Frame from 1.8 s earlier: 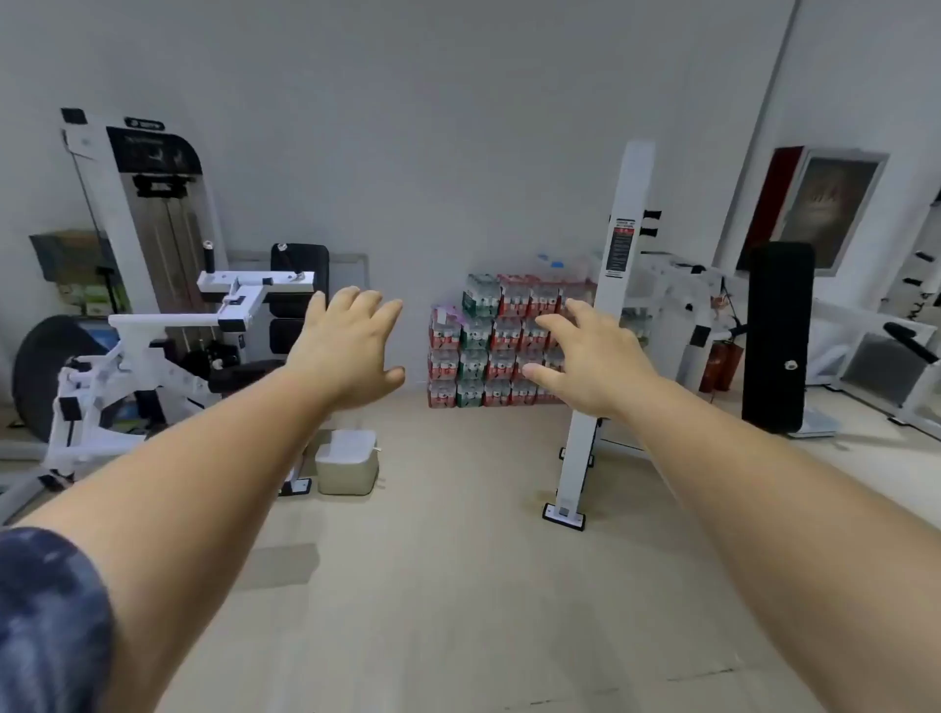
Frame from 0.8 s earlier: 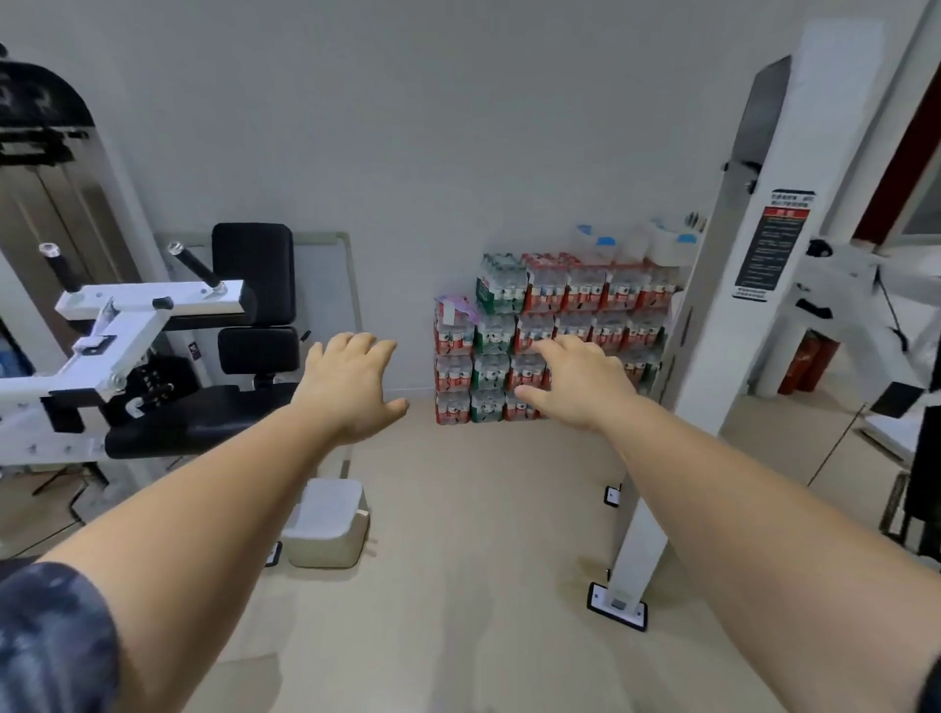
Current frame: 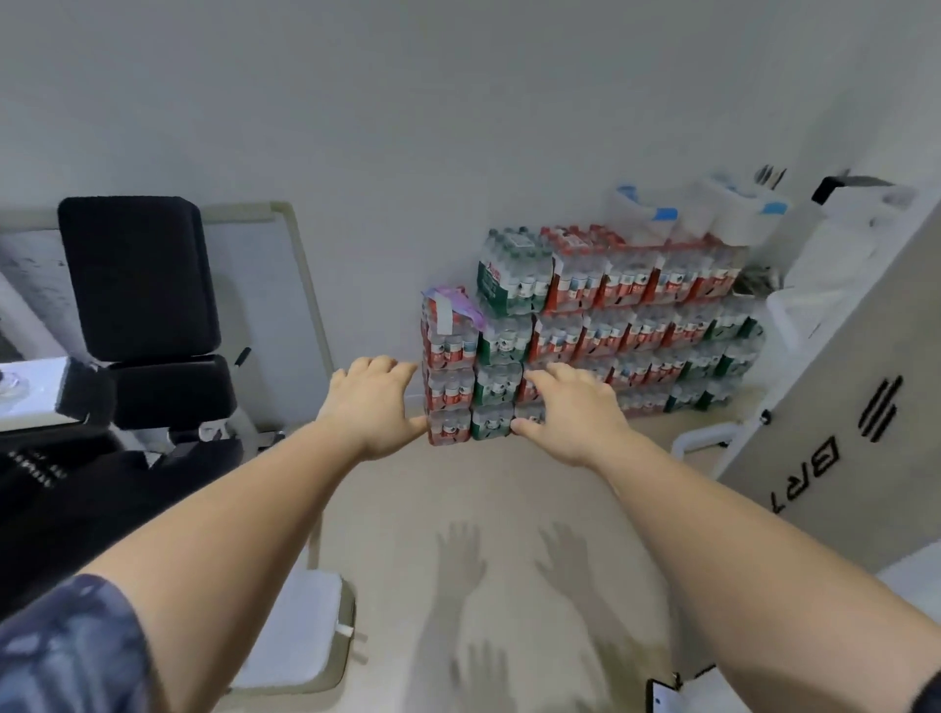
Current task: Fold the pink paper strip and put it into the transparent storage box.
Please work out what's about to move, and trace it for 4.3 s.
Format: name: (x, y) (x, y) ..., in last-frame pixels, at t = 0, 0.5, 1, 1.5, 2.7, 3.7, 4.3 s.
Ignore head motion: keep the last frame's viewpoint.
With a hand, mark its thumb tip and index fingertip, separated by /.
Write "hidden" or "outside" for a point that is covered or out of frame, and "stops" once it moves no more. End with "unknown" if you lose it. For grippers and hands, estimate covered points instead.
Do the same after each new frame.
pink strip: (463, 304) (463, 304) (463, 304) (463, 304) (456, 289) (479, 228) (578, 222)
left hand: (436, 412)/(413, 359) (460, 300)/(443, 277) (446, 270)/(436, 261) (436, 261)/(430, 256) (448, 276)/(445, 279) (491, 218)/(490, 214) (574, 222)/(574, 224)
right hand: (510, 417)/(529, 371) (505, 301)/(512, 280) (475, 269)/(483, 260) (454, 257)/(461, 261) (455, 291)/(458, 297) (496, 224)/(493, 220) (579, 227)/(581, 226)

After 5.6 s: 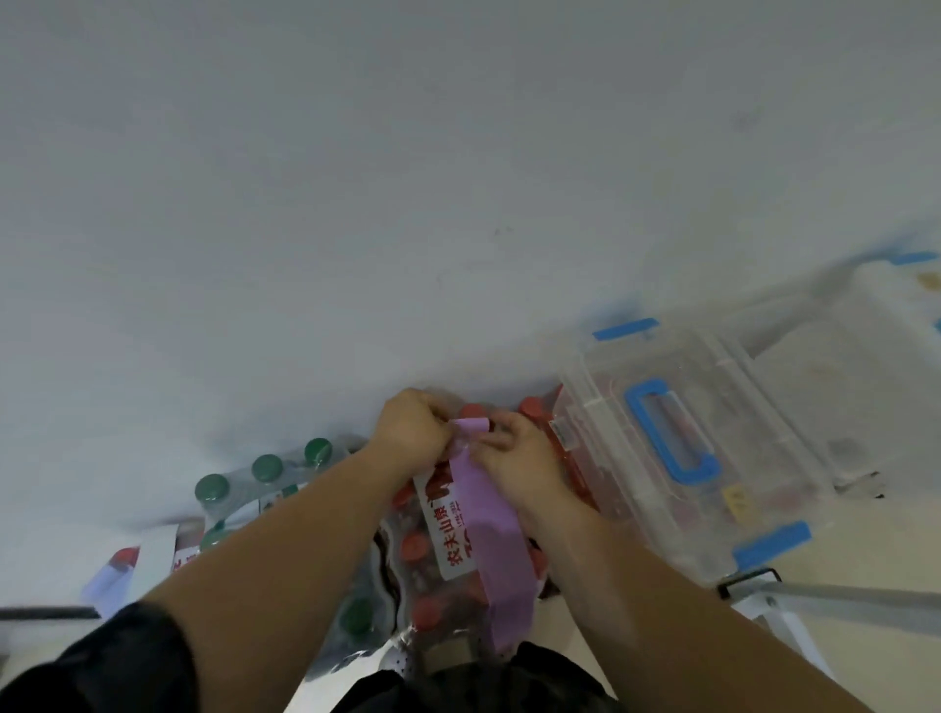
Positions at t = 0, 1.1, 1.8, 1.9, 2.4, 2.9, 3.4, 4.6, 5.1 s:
pale grey-white strip: (154, 560) (154, 560) (154, 560) (154, 560) (116, 637) (24, 687) (208, 668) (450, 561) (445, 543)
left hand: (446, 431)/(457, 431) (56, 596)/(65, 569) (128, 583)/(151, 551) (134, 581)/(155, 550) (117, 576)/(132, 574) (35, 650)/(22, 656) (178, 667)/(170, 661) (393, 480)/(406, 462) (416, 477)/(408, 447)
right hand: (468, 448)/(476, 423) (105, 568)/(117, 551) (173, 578)/(178, 539) (178, 577)/(177, 541) (168, 568)/(176, 546) (83, 613)/(96, 619) (235, 620)/(244, 620) (433, 492)/(424, 454) (440, 487)/(434, 450)

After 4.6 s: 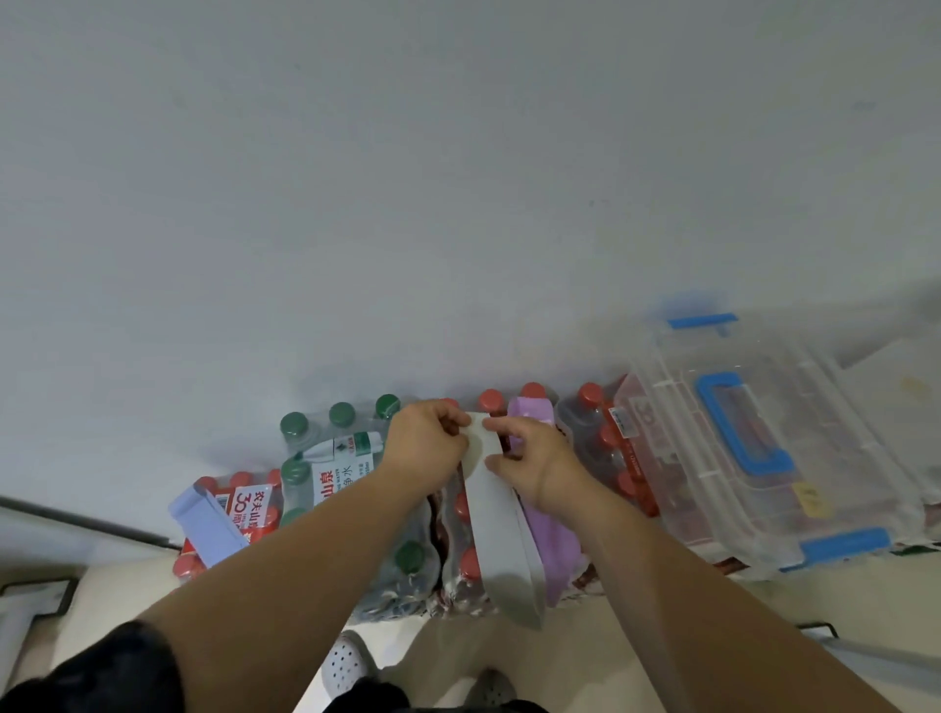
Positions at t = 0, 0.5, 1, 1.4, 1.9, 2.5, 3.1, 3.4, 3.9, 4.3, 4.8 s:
pale grey-white strip: (500, 522) (495, 507) (493, 508) (486, 492) stops
lavender-blue strip: (210, 529) (210, 529) (210, 529) (210, 529) (210, 529) (207, 539) (186, 571) (158, 570) (190, 640) outside (335, 564)
left hand: (455, 439)/(469, 424) (475, 441)/(470, 414) (474, 461)/(469, 420) (358, 498)/(351, 450) (122, 530)/(128, 500) (160, 540)/(178, 509) (140, 542)/(159, 539) (101, 562)/(117, 573) (153, 633)/(156, 636) (238, 619)/(245, 624) (307, 493)/(323, 487)
right hand: (491, 456)/(485, 421) (497, 454)/(493, 420) (487, 456)/(491, 432) (403, 465)/(411, 430) (167, 525)/(184, 488) (183, 546)/(204, 512) (167, 523)/(182, 492) (174, 526)/(172, 525) (223, 597)/(213, 614) (293, 580)/(298, 582) (352, 483)/(351, 480)

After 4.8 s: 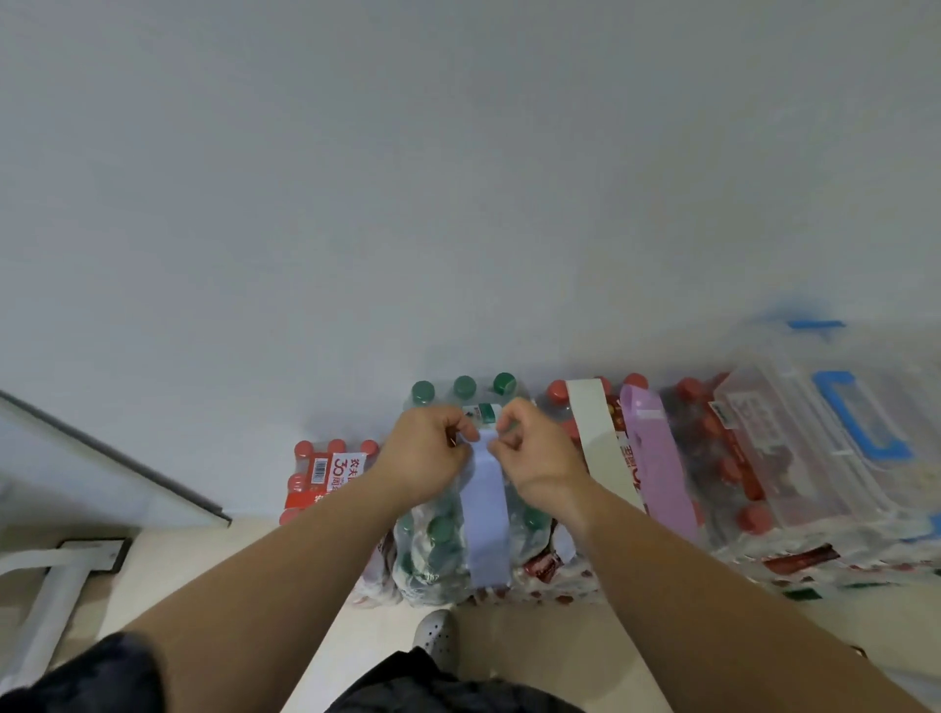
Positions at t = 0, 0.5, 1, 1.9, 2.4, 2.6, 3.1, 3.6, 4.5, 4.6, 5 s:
pink strip: (660, 463) (660, 463) (660, 463) (660, 463) (681, 487) (719, 493) (781, 582) (610, 671) outside outside outside
lavender-blue strip: (484, 510) (477, 475) (477, 480) (471, 438) stops
left hand: (458, 447)/(474, 442) (454, 397)/(460, 396) (467, 423)/(464, 402) (631, 400)/(618, 396) (658, 406)/(672, 412) (690, 424)/(697, 434) (757, 516)/(816, 510) (588, 608)/(616, 582) (535, 682)/(573, 697) (532, 674)/(567, 680) (552, 679)/(581, 692)
right hand: (495, 443)/(500, 438) (492, 399)/(478, 390) (488, 412)/(483, 390) (649, 398)/(638, 393) (676, 411)/(681, 392) (739, 420)/(724, 415) (813, 509)/(814, 503) (675, 636)/(677, 652) (588, 692)/(583, 697) (589, 690)/(584, 678) (600, 685)/(591, 674)

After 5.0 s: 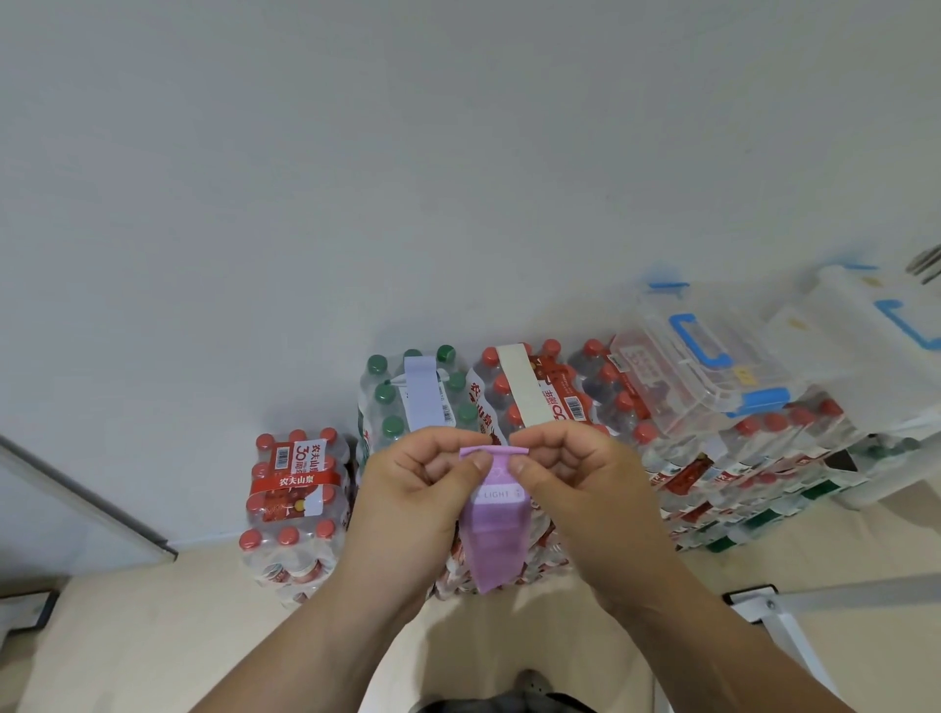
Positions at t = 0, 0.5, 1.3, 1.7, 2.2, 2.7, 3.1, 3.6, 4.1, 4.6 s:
pink strip: (496, 515) (492, 541) (512, 529) (504, 547) (516, 530) (521, 537) (513, 539) (522, 526) (519, 527) (532, 528)
left hand: (483, 456)/(499, 445) (490, 471)/(506, 462) (513, 472)/(521, 460) (519, 482)/(529, 468) (516, 476)/(523, 452) (521, 479)/(536, 465) (524, 481)/(535, 465) (520, 475)/(528, 450) (535, 476)/(549, 458) (534, 476)/(550, 456)
right hand: (515, 460)/(506, 445) (518, 478)/(512, 473) (535, 473)/(526, 478) (530, 482)/(527, 482) (537, 482)/(525, 463) (543, 474)/(532, 468) (538, 478)/(534, 473) (545, 475)/(539, 466) (553, 470)/(548, 464) (557, 478)/(564, 447)

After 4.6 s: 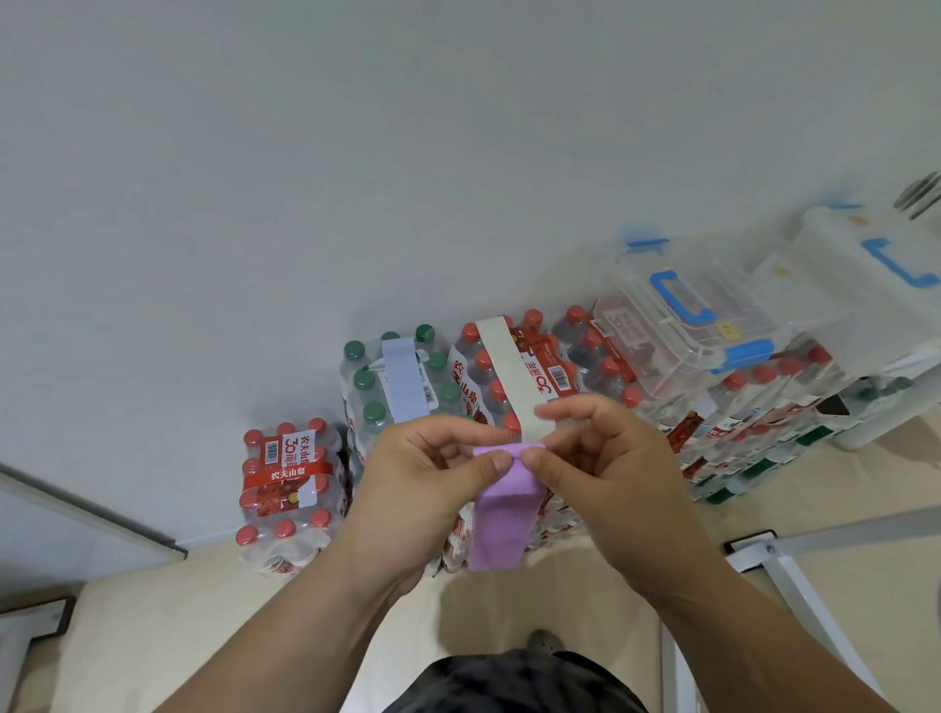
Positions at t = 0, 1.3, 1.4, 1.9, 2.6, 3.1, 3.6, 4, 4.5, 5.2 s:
pink strip: (506, 507) (654, 389) (664, 385) (672, 373) (680, 354) (674, 355) (673, 346) (665, 339) (669, 339) (667, 332)
left hand: (503, 455)/(516, 434) (634, 362)/(650, 342) (643, 349)/(661, 336) (652, 347)/(668, 325) (675, 316)/(665, 309) (664, 326)/(659, 311) (662, 310)/(658, 299) (650, 309)/(657, 291) (643, 321)/(656, 296) (646, 308)/(650, 290)
right hand: (528, 455)/(533, 423) (641, 358)/(650, 345) (653, 353)/(660, 342) (661, 338)/(661, 327) (675, 315)/(659, 311) (662, 321)/(650, 315) (656, 321)/(660, 305) (657, 308)/(652, 301) (662, 304)/(651, 292) (663, 307)/(663, 291)

